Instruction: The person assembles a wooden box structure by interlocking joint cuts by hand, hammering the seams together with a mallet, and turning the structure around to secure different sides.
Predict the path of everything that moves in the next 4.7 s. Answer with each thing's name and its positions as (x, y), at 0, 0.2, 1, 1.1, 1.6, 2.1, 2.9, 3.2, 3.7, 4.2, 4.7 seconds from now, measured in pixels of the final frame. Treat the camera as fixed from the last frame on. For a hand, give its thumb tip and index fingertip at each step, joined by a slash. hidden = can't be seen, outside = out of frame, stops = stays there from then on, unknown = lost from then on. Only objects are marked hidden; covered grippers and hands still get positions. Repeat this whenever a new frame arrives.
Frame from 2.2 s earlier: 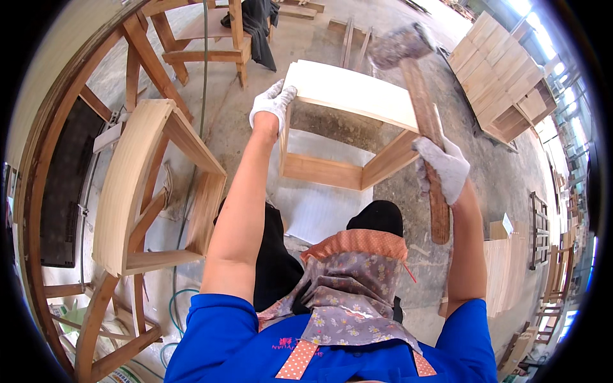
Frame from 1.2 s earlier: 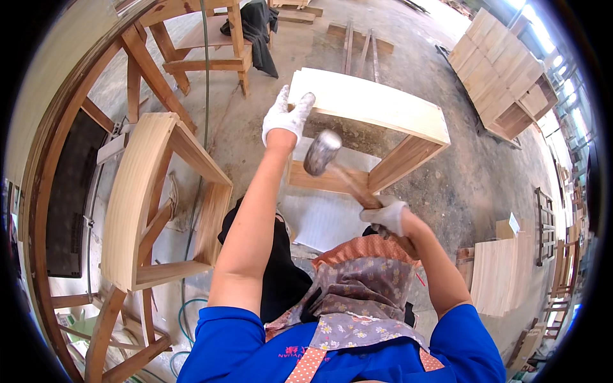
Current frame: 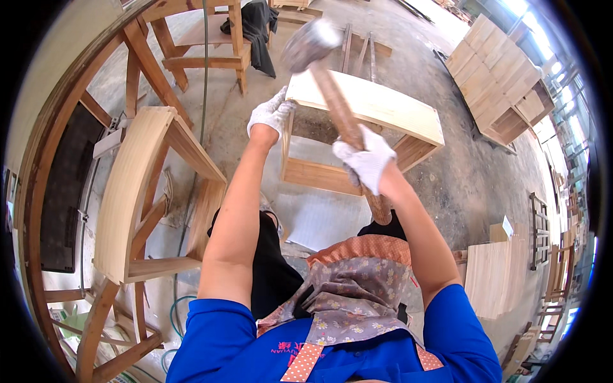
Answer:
wooden-handled metal mallet: (331, 96) (337, 89) (457, 224) (458, 239) (495, 167) (489, 149) (421, 311) (377, 328) hidden hidden hidden
light wooden box frame: (366, 113) (370, 112) (360, 109) (362, 107) (354, 107) (357, 108) (355, 107) (351, 111) (350, 139) (335, 205) (374, 153)
left hand: (289, 104)/(283, 93) (293, 104)/(288, 94) (272, 90)/(266, 84) (281, 89)/(268, 84) (283, 88)/(254, 83) (291, 90)/(265, 86) (288, 91)/(265, 88) (279, 97)/(257, 93) (244, 98)/(253, 108) (278, 156)/(282, 160) (278, 119)/(281, 105)
right hand: (336, 148)/(342, 145) (338, 138)/(345, 138) (450, 238)/(448, 241) (449, 251)/(447, 255) (486, 196)/(478, 196) (473, 177)/(472, 178) (409, 320)/(409, 326) (367, 335)/(366, 338) (462, 183)/(444, 178) (409, 176)/(390, 183) (466, 155)/(446, 148)

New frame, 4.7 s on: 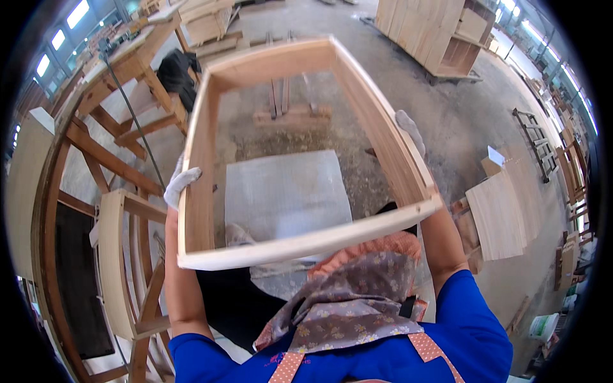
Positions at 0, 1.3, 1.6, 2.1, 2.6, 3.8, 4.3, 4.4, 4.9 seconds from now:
light wooden box frame: (297, 158) (286, 173) (288, 167) (280, 187) (284, 189) (291, 175) (291, 175) (291, 173) (289, 167)
left hand: (194, 170)/(198, 152) (188, 178)/(202, 170) (169, 162)/(192, 152) (171, 158)/(192, 157) (166, 165)/(182, 161) (169, 163)/(179, 152) (173, 162)/(180, 151) (173, 161)/(179, 150) (349, 180)/(350, 147)
right hand: (401, 112)/(378, 113) (379, 150)/(359, 147) (384, 139)/(362, 136) (387, 122)/(370, 128) (382, 123)/(367, 131) (383, 155)/(372, 145) (359, 121)/(359, 125) (367, 114)/(364, 120) (436, 220)/(429, 222)

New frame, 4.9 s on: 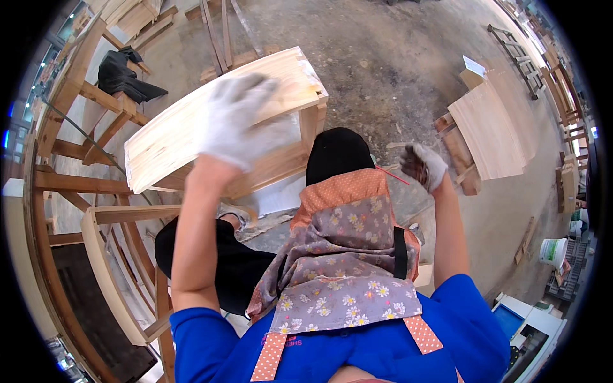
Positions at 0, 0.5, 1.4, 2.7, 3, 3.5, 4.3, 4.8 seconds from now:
wooden-handled metal mallet: hidden (415, 237) (415, 246) (356, 173) (387, 179) (276, 208) (207, 175) (216, 181)
light wooden box frame: (206, 129) (228, 114) (221, 114) (233, 125) (216, 125) (227, 116) (209, 123) (210, 122)
left hand: (280, 122)/(271, 84) (301, 105)/(313, 84) (260, 98)/(272, 64) (294, 102)/(291, 71) (268, 111)/(258, 75) (134, 163)/(131, 157) (152, 158)/(144, 146) (160, 177)/(150, 152)
right hand: (415, 145)/(408, 147) (389, 232)/(389, 233) (403, 257)/(405, 259) (374, 212)/(370, 209) (400, 224)/(394, 216) (305, 246)/(307, 237) (212, 181)/(222, 184) (230, 194)/(242, 196)

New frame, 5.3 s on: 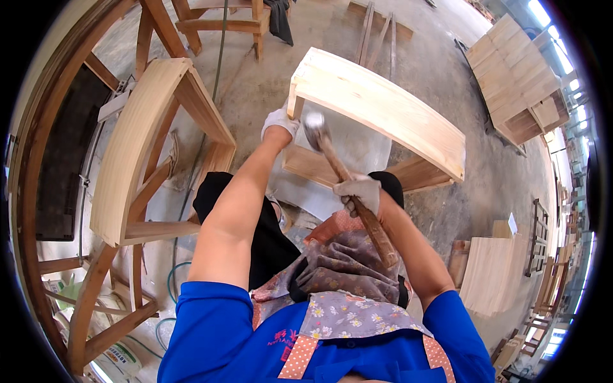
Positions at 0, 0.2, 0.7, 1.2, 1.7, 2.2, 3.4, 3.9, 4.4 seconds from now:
wooden-handled metal mallet: (335, 161) (332, 154) (329, 155) (325, 144) (334, 187) (379, 155) (347, 58) (346, 59) (336, 90)
light wooden box frame: (378, 117) (375, 117) (374, 120) (371, 115) (372, 115) (398, 129) (352, 101) (350, 98) (370, 103)
left hand: (298, 118)/(291, 115) (295, 121)/(287, 117) (291, 127)/(285, 122) (290, 127)/(282, 123) (291, 114)/(285, 89) (297, 94)/(289, 64) (294, 95)/(291, 68) stops
right hand: (336, 188)/(339, 192) (333, 186)/(334, 189) (329, 183)/(329, 186) (324, 176)/(328, 187) (338, 216)/(339, 221) (389, 221)/(368, 204) (348, 87)/(356, 96) (344, 78)/(353, 87) (342, 118)/(354, 123)

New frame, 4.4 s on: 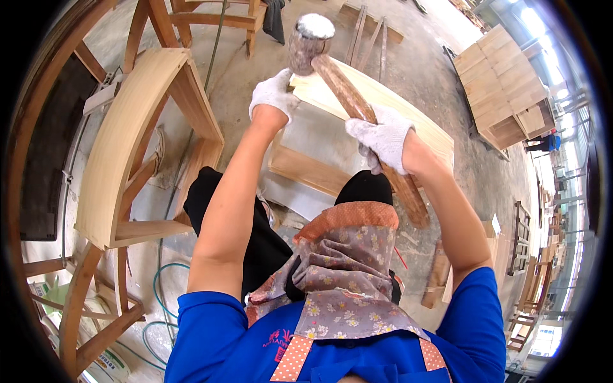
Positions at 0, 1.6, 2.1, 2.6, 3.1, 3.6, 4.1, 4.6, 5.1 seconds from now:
wooden-handled metal mallet: (345, 92) (359, 183) (352, 183) (356, 186) (365, 192) (406, 195) (512, 279) (426, 336) (433, 319)
light wooden box frame: (369, 105) (372, 120) stops
left hand: (294, 93)/(293, 69) (290, 95)/(287, 75) (292, 98)/(293, 77) (288, 87)/(279, 67) (283, 49)/(283, 44) (310, 47)/(303, 51) (259, 54)/(265, 61) (232, 55)/(241, 59) (226, 68)/(237, 72)
right hand: (350, 119)/(359, 125) (346, 220)/(344, 219) (337, 220)/(338, 217) (336, 226)/(338, 222) (335, 234)/(338, 229) (347, 250)/(349, 244) (495, 287)/(489, 278) (388, 322)/(385, 328) (366, 312)/(367, 313)

